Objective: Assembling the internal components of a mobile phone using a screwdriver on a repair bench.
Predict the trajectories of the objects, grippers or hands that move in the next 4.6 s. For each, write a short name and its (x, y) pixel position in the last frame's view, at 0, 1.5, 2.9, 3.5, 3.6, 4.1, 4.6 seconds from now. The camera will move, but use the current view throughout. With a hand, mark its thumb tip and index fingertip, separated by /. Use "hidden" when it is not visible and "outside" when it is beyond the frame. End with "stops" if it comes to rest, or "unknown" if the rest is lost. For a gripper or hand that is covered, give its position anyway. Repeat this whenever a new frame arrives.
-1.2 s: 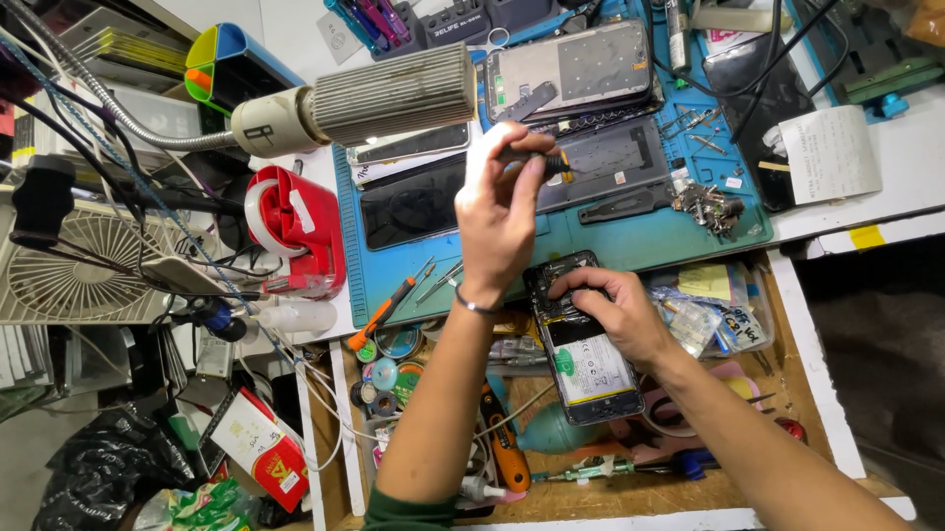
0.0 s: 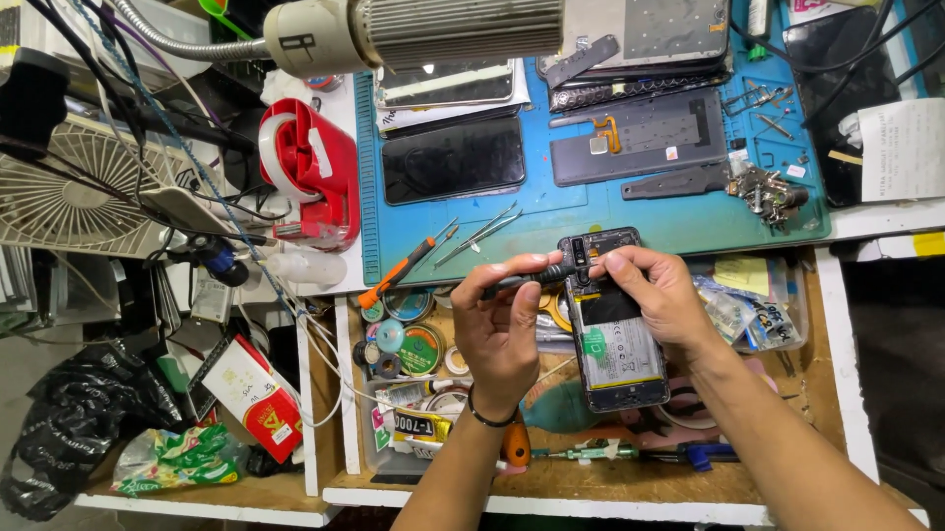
black precision screwdriver: (542, 276) (552, 278) stops
left hand: (532, 285)/(502, 265) (537, 286)/(506, 267) (549, 288)/(518, 267) (551, 289)/(523, 268) (553, 288)/(525, 268) (549, 284)/(522, 259) (547, 283)/(517, 256)
right hand: (606, 256)/(591, 270) (607, 257)/(596, 283) (620, 250)/(616, 294) (620, 252)/(623, 296) stops

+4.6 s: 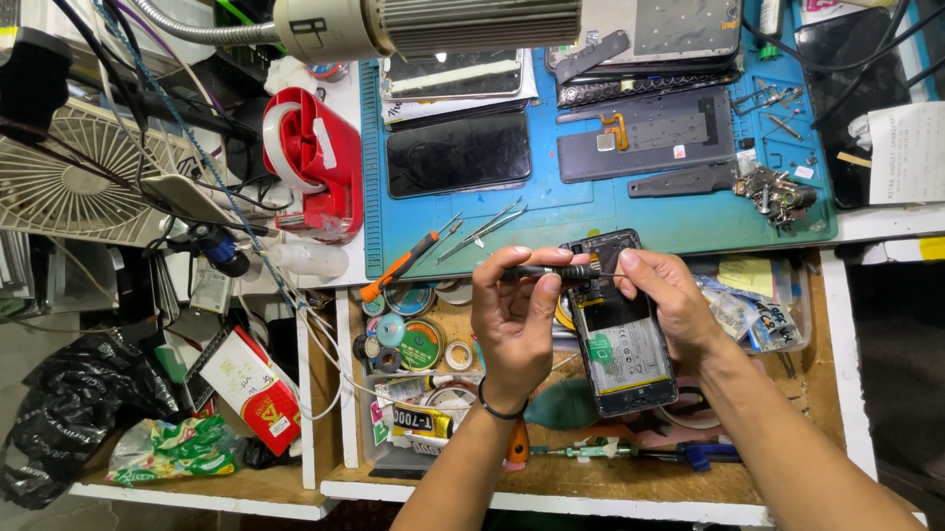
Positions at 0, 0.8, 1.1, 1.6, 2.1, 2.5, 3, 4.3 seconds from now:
left hand: (552, 278)/(523, 251) (552, 281)/(526, 258) (554, 281)/(528, 258) (558, 288)/(532, 266) (564, 291)/(540, 269) (567, 289)/(549, 267) (564, 288)/(543, 267) (549, 291)/(544, 286)
right hand: (620, 251)/(627, 298) (621, 248)/(627, 298) (620, 248)/(626, 298) (622, 245)/(625, 296) (621, 248)/(626, 298) (619, 251)/(624, 297) (625, 246)/(614, 299) (629, 284)/(608, 304)

